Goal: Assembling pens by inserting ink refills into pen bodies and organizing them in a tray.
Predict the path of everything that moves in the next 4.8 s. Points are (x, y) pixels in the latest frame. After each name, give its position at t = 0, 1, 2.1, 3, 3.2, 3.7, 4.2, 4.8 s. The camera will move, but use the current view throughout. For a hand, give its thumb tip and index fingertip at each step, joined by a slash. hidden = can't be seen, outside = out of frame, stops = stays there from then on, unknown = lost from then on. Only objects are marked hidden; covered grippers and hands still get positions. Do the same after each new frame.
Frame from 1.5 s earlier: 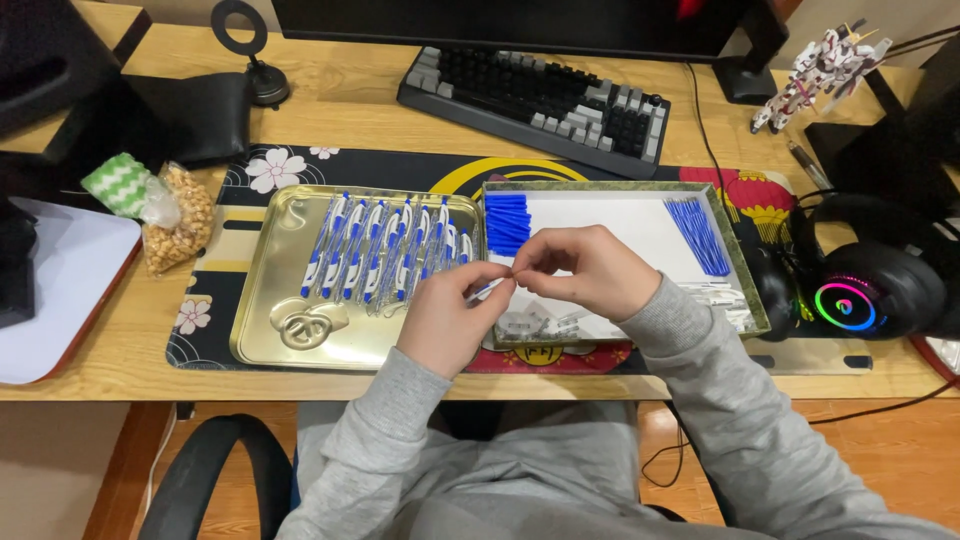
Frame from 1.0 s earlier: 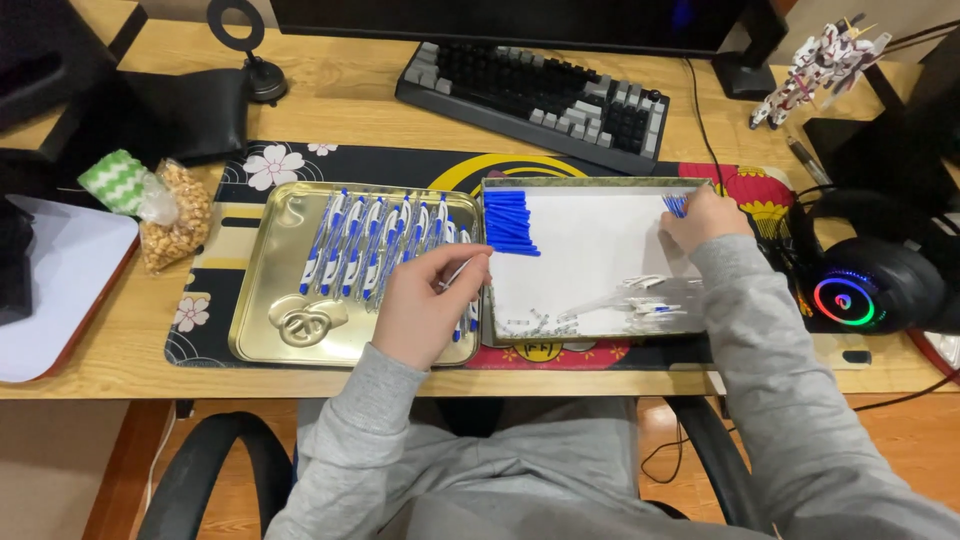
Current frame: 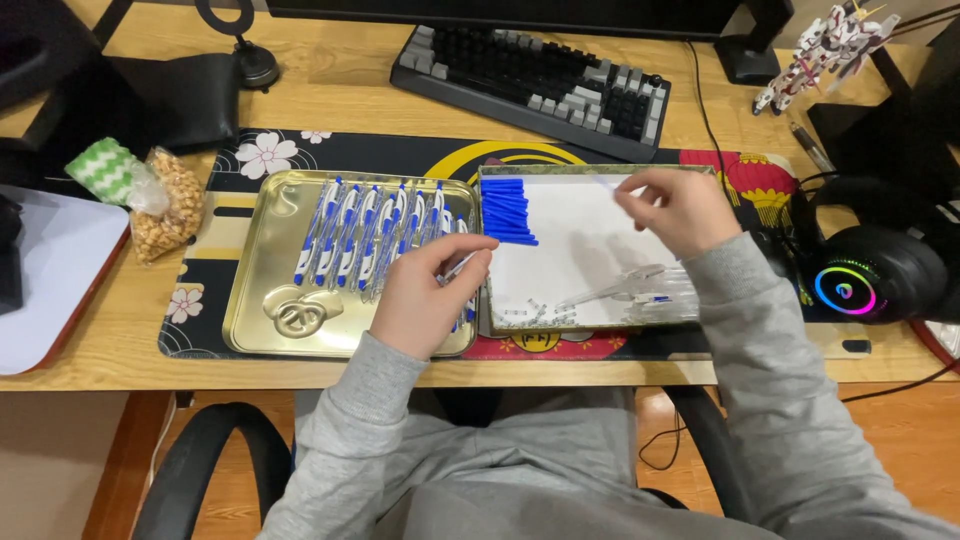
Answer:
clear pen with white clip: (454, 266) (456, 291) (459, 278) (466, 285) (468, 284) (458, 281) stops
blue pen plunger: hidden (535, 214) (515, 250) (520, 253) (514, 259) (514, 247) (502, 258) hidden
left hand: (481, 258)/(492, 245) (490, 283)/(488, 276) (491, 268)/(487, 261) (498, 278)/(497, 268) (500, 276)/(499, 265) (497, 267)/(502, 262) (500, 267)/(504, 264) (454, 220)/(477, 256)
right hand: (623, 201)/(618, 191) (518, 216)/(517, 204) (512, 257)/(503, 246) (513, 253)/(508, 253) (513, 257)/(509, 261) (518, 249)/(523, 225) (507, 266)/(503, 256) (538, 237)/(519, 224)

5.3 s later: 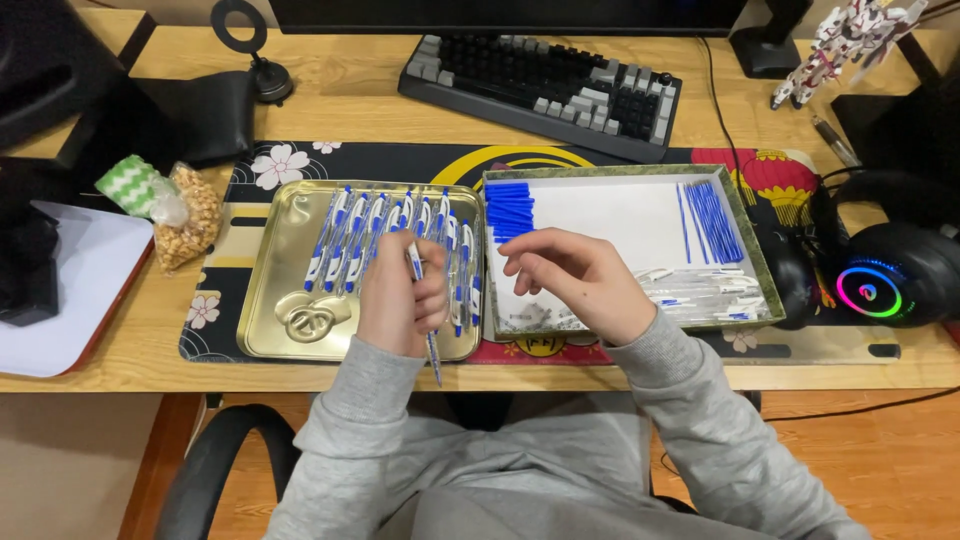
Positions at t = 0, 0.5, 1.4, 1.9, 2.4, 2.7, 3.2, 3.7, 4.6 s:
clear pen with white clip: (425, 307) (280, 223) (320, 218) (323, 218) (309, 240) stops
clear pen with white clip: hidden hidden (613, 293) (612, 279) (480, 250) (416, 244) (343, 220) (376, 220) (422, 223)
left hand: (410, 229)/(438, 258) (292, 222)/(272, 201) (316, 227)/(319, 217) (321, 216)/(321, 207) (504, 263)/(518, 232) (430, 235)/(456, 242) (337, 228)/(361, 205) (371, 241)/(368, 195) (421, 241)/(420, 219)
right hand: (525, 258)/(502, 252) (524, 267)/(500, 256) (625, 286)/(621, 278) (631, 275)/(628, 268) (510, 254)/(495, 256) (505, 254)/(502, 268) (527, 302)/(532, 298) (538, 302)/(532, 299) (551, 312)/(541, 310)

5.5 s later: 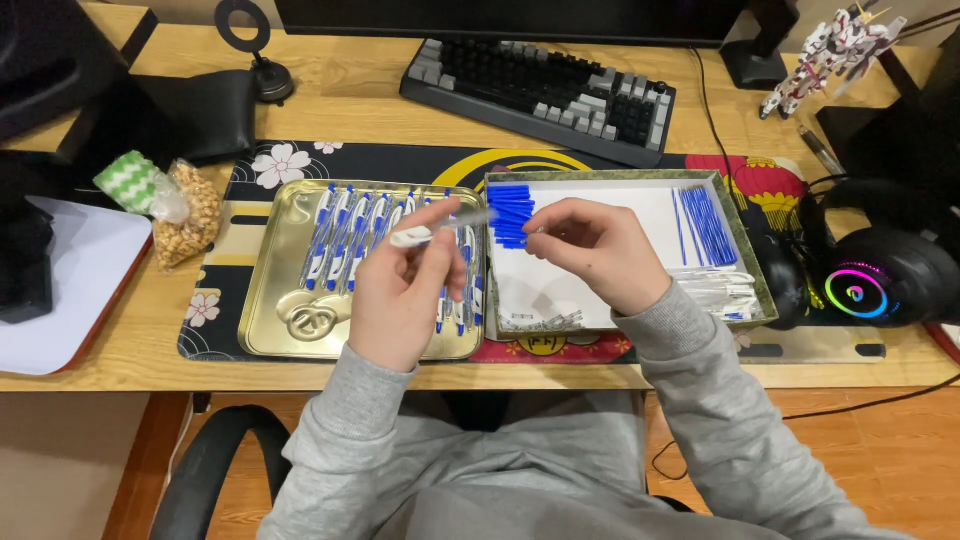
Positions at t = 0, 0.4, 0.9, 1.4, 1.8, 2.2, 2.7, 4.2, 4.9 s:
clear pen with white clip: (442, 226) (488, 272) (485, 276) (482, 275) (481, 274) (486, 278) (481, 276) (476, 298) (481, 298)
left hand: (446, 236)/(460, 210) (508, 279)/(518, 265) (511, 280)/(517, 265) (509, 278)/(508, 266) (509, 279)/(508, 266) (514, 284)/(518, 273) (508, 280)/(514, 263) (507, 293)/(509, 284) (515, 295)/(515, 288)
right hand: (532, 243)/(523, 227) (520, 255)/(516, 241) (537, 245)/(528, 232) (670, 239)/(681, 230) (678, 238)/(691, 233) (685, 244)/(700, 241) (684, 224)/(691, 221) (535, 215)/(521, 235) (521, 246)/(520, 242)

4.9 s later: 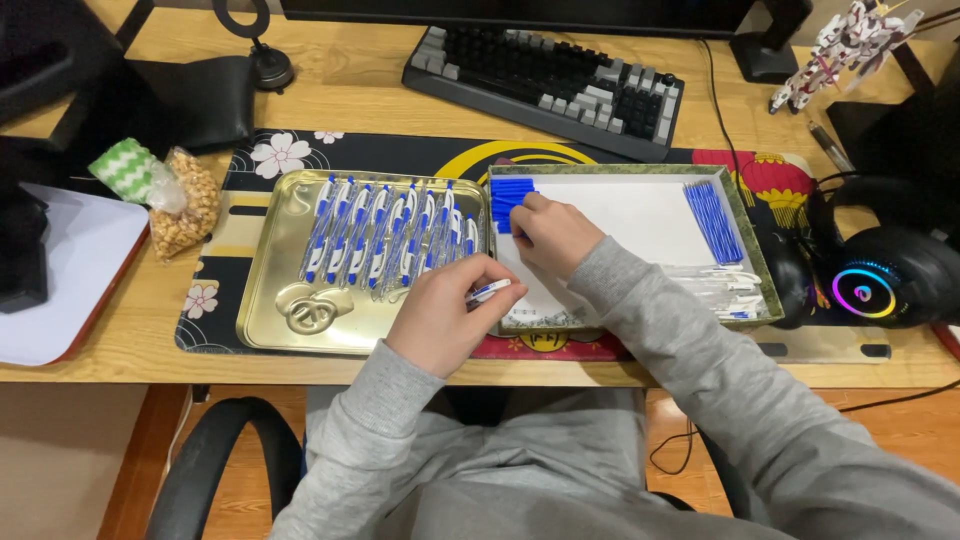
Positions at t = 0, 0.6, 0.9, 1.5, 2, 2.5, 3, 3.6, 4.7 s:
clear pen with white clip: (483, 293) (464, 276) (469, 278) (466, 277) (467, 282) (502, 247) (397, 230) (245, 225) (261, 231)
blue pen plunger: (518, 231) (545, 242) (539, 245) (534, 244) (513, 261) hidden hidden hidden hidden
left hand: (517, 290)/(517, 282) (498, 262)/(506, 262) (512, 263)/(519, 262) (508, 267)/(512, 263) (513, 271)/(514, 265) (511, 250)/(512, 243) (423, 218)/(420, 192) (262, 222)/(275, 224) (261, 253)/(251, 244)
right hand: (523, 239)/(522, 236) (535, 248)/(522, 236) (528, 258)/(518, 229) (533, 249)/(525, 221) (522, 266)/(513, 257) (545, 272)/(522, 229) (565, 272)/(540, 265) (549, 276)/(526, 277) (567, 268)/(548, 267)

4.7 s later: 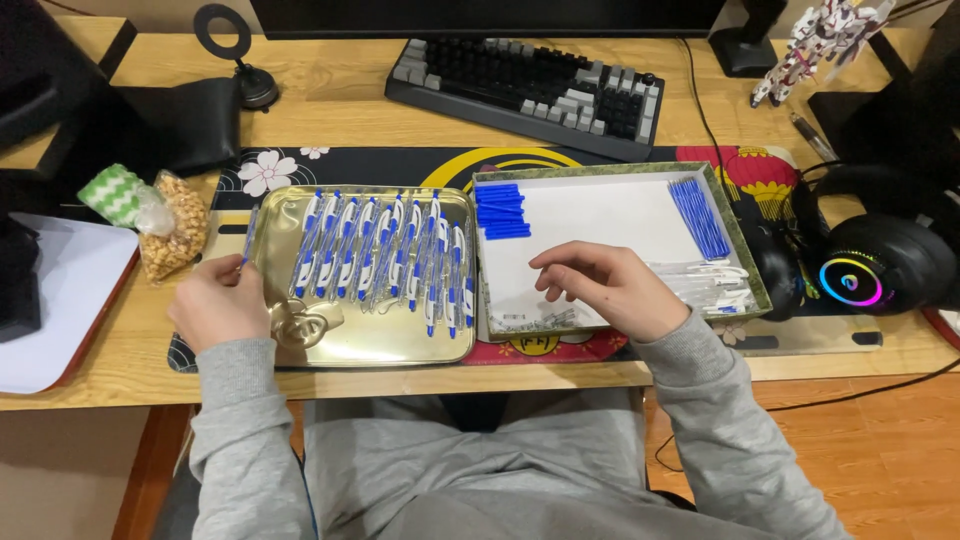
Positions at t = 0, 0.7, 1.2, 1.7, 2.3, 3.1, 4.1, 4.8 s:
clear pen with white clip: (249, 249) (294, 245) (302, 239) (295, 250) stops
clear pen with white clip: hidden hidden (658, 262) (646, 208) (483, 257) (496, 268) (483, 277) (476, 278)
left hand: (250, 271)/(239, 262) (288, 275)/(281, 267) (277, 262)/(267, 252) (334, 230)/(341, 214) (485, 272)/(485, 264) (498, 282)/(500, 274) (489, 289)/(505, 253) (496, 280)/(502, 258)
right hand: (550, 271)/(532, 271) (653, 201)/(635, 190) (646, 264)/(642, 259) (633, 213)/(630, 198) (545, 323)/(544, 308) (533, 311)/(539, 310) (509, 252)/(507, 248) (676, 215)/(694, 205)

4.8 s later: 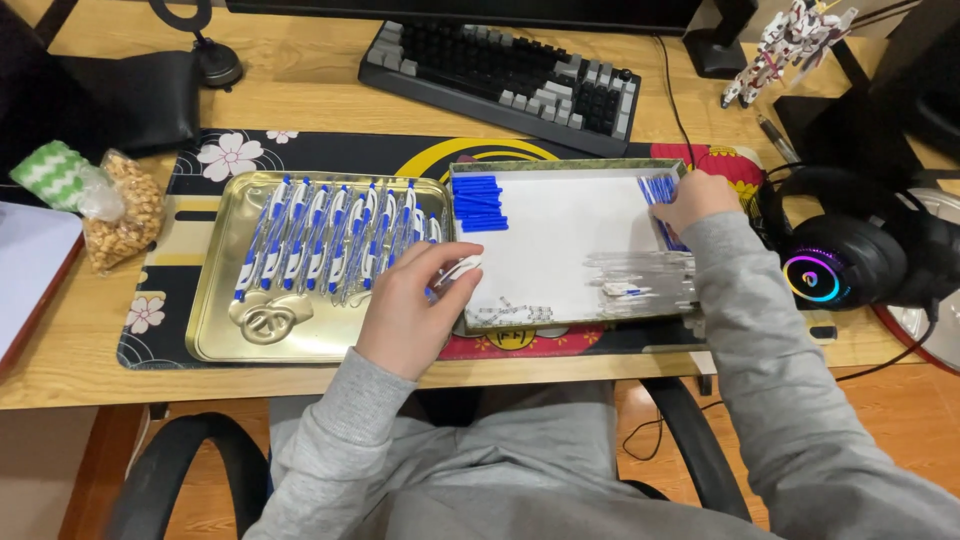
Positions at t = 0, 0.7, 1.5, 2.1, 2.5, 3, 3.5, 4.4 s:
clear pen with white clip: (454, 272) (457, 273) (464, 293) (455, 293) (454, 293) (455, 290) (450, 286) (441, 285)
thin blue ink refill: (655, 210) (664, 172) (526, 283) hidden hidden hidden hidden hidden
left hand: (475, 274)/(481, 251) (477, 276)/(488, 255) (489, 296)/(496, 289) (479, 294)/(482, 279) (476, 292)/(482, 279) (482, 287)/(487, 275) (475, 283)/(480, 267) (482, 271)/(487, 266)
right hand: (650, 212)/(666, 203) (664, 187)/(668, 182) (527, 260)/(515, 260) (466, 259)/(461, 238) (481, 247)/(481, 242) (519, 256)/(507, 253) (508, 240)/(497, 229) (513, 243)/(507, 226)

